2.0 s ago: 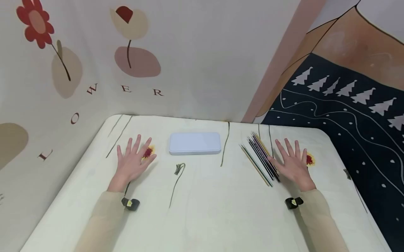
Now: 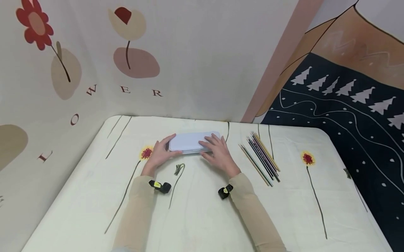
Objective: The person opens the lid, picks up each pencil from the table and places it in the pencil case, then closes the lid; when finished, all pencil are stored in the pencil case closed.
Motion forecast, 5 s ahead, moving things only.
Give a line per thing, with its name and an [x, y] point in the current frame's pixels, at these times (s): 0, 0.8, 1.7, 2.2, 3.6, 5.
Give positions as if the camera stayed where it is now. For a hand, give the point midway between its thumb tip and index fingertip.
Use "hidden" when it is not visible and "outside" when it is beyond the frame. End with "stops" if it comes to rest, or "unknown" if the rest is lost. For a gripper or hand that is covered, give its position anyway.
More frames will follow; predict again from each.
right hand: [194, 148] [195, 143] [195, 141] [195, 140] [216, 131] [213, 129]

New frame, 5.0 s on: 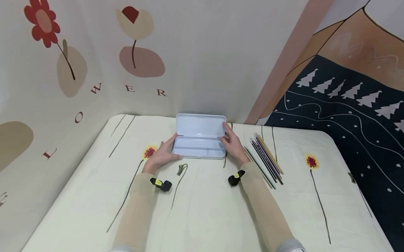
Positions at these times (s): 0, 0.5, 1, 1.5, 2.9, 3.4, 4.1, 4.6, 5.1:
right hand: [217, 130] [219, 135] [227, 142] [241, 146] [269, 152] [274, 160] [275, 163] [278, 163] [280, 161]

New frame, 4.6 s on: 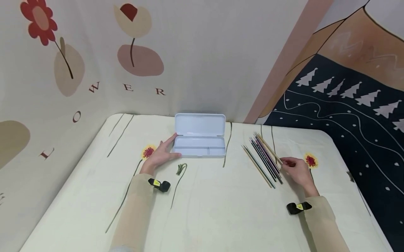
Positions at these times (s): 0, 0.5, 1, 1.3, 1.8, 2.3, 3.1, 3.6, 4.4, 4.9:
yellow pencil: [270, 150] [271, 148] [262, 147] [253, 146] [235, 145] [221, 144] [201, 143] [202, 144] [203, 141] [203, 141]
right hand: [278, 162] [279, 160] [271, 156] [262, 154] [246, 153] [233, 149] [210, 144] [208, 143] [225, 145] [238, 146]

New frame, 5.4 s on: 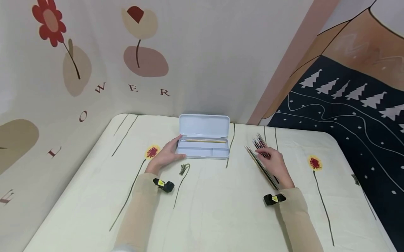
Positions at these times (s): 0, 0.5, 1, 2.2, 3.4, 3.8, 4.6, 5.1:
yellow and pink pencil: [270, 153] [270, 153] [269, 153] [270, 149] [239, 143] [232, 141] [211, 141] [207, 146]
right hand: [253, 153] [268, 159] [274, 162] [276, 159] [250, 147] [243, 145] [222, 143] [213, 145]

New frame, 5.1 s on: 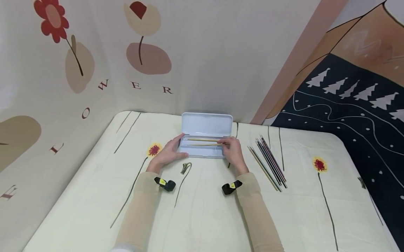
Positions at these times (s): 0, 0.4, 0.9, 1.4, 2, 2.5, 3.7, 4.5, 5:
dark purple pencil: [273, 157] [273, 157] [273, 157] [273, 157] [273, 157] [273, 157] [270, 154] [266, 152] [257, 150]
right hand: [215, 144] [214, 145] [216, 145] [229, 145] [251, 153] [266, 158] [271, 163] [269, 160] [263, 159]

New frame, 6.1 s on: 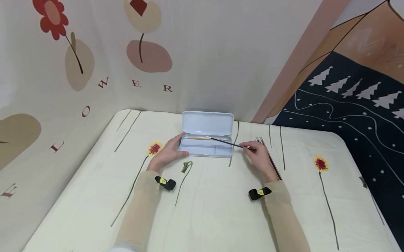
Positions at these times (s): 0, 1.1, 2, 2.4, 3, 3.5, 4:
dark purple pencil: [230, 143] [209, 144] stops
right hand: [237, 147] [214, 144] [219, 144] [229, 146] [245, 149] [261, 155] [270, 161]

